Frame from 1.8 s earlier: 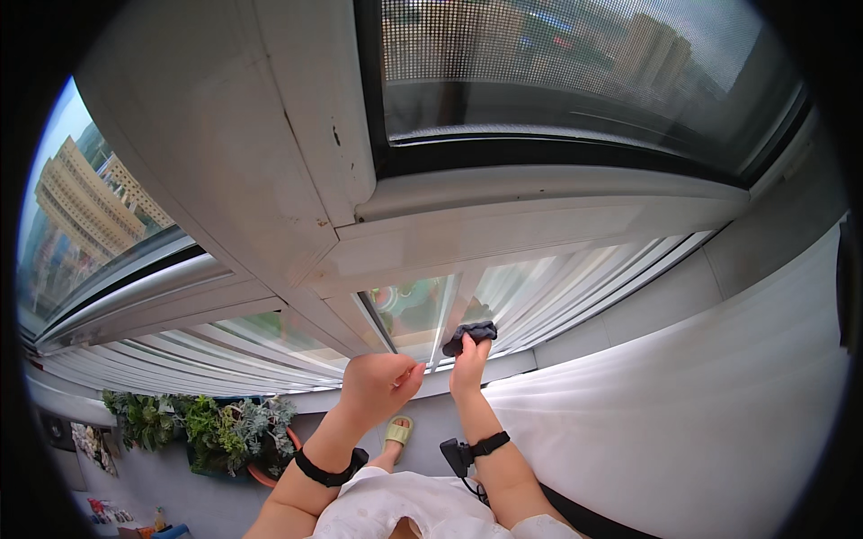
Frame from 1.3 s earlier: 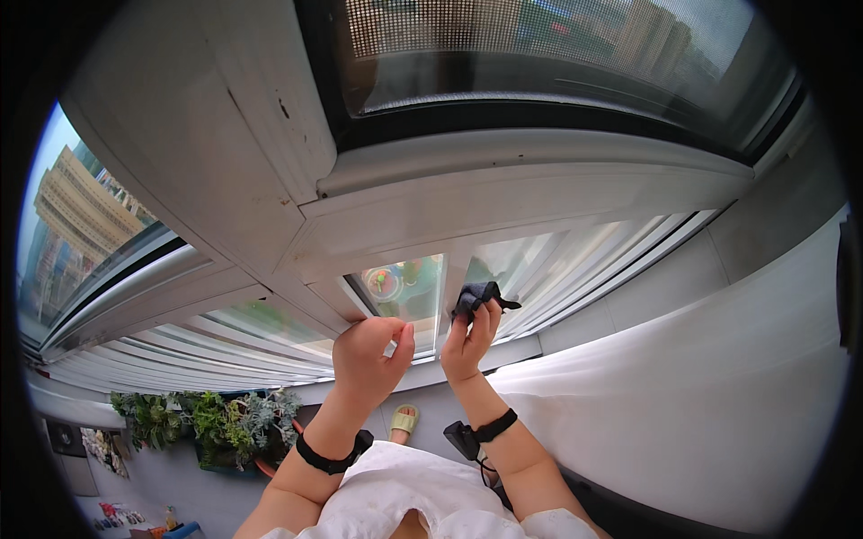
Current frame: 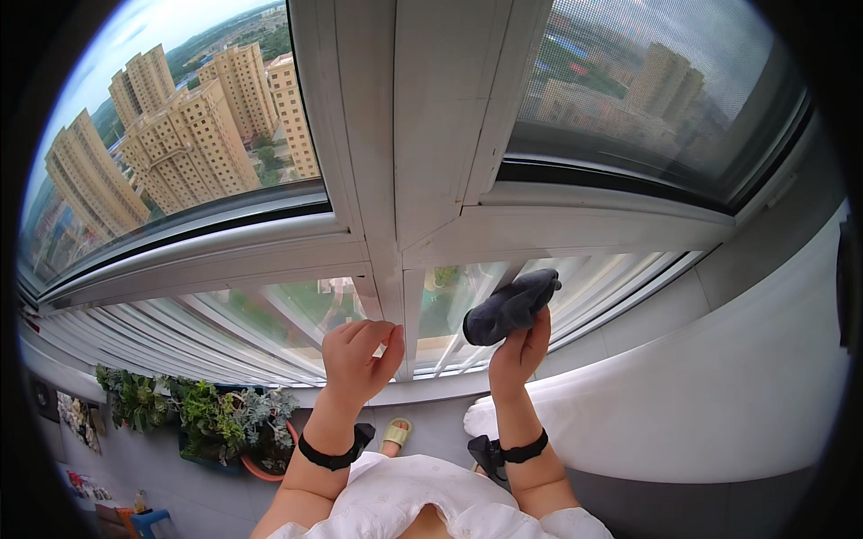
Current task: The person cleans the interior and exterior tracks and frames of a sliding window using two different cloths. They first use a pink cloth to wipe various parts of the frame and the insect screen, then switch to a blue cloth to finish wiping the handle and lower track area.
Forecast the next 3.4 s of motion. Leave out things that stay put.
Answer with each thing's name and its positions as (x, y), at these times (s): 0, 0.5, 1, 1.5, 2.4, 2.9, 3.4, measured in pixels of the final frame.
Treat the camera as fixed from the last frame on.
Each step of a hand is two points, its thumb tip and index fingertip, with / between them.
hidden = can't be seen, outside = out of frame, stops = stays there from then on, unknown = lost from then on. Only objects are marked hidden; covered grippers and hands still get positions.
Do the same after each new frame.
dark blue cloth: (511, 306) (477, 322) (467, 311) (456, 322) (456, 274) (438, 352) (443, 359)
left hand: (397, 331)/(393, 336) (382, 339)/(376, 345) (378, 359)/(373, 366) (337, 389)/(332, 398) (341, 359)/(335, 366) (361, 365)/(354, 370) (412, 353)/(406, 353)
right hand: (513, 313)/(524, 294) (464, 324)/(499, 312) (464, 315)/(491, 304) (458, 322)/(468, 318) (437, 279)/(450, 274) (439, 349)/(442, 345) (458, 356)/(464, 353)

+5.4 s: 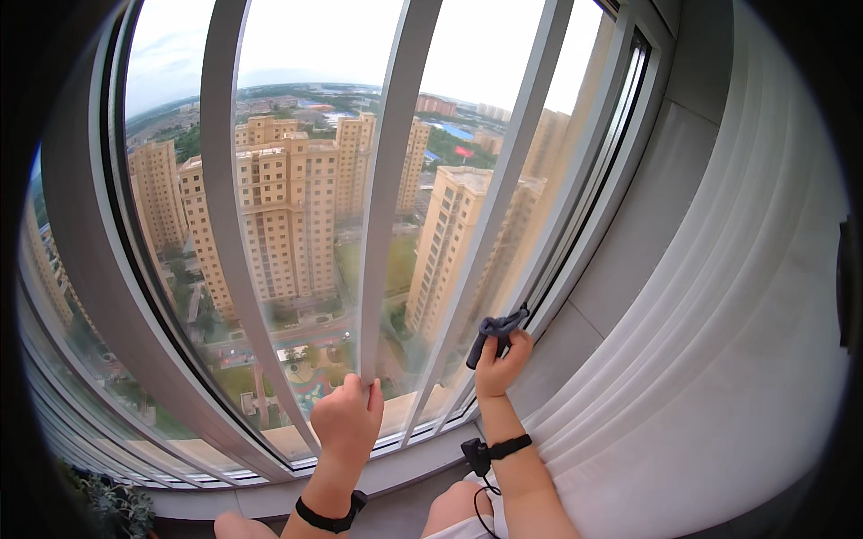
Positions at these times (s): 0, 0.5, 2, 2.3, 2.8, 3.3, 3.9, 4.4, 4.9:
dark blue cloth: (496, 331) (532, 273) (563, 268) (472, 404) (467, 414) (581, 201) (530, 306) (528, 225) (440, 424)
right hand: (484, 351)/(495, 350) (530, 268)/(548, 262) (546, 287)/(566, 266) (459, 409)/(469, 404) (473, 408)/(463, 413) (586, 210)/(583, 198) (536, 312)/(537, 300) (508, 267)/(525, 230) (429, 419)/(433, 425)

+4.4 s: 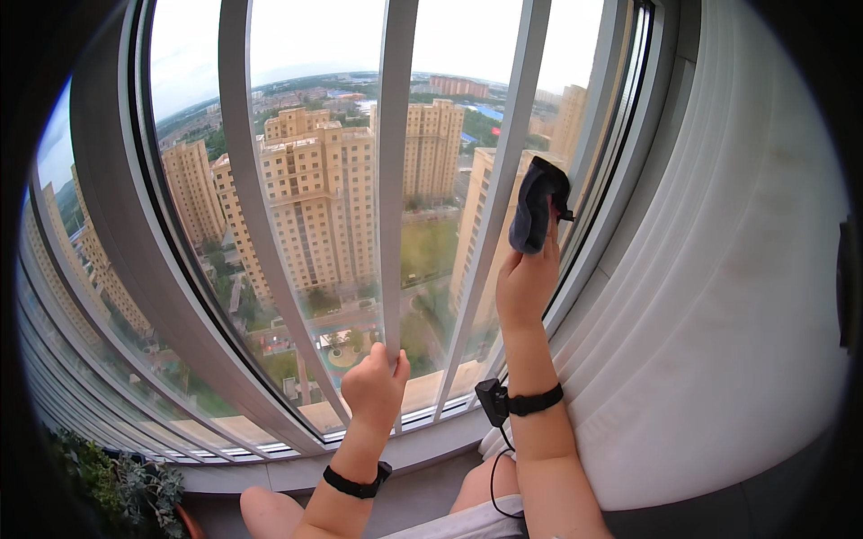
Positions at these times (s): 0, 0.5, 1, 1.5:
dark blue cloth: (539, 202) (468, 400) (485, 339) (540, 161)
right hand: (523, 241)/(536, 206) (457, 395)/(461, 401) (496, 328)/(490, 327) (528, 187)/(532, 163)

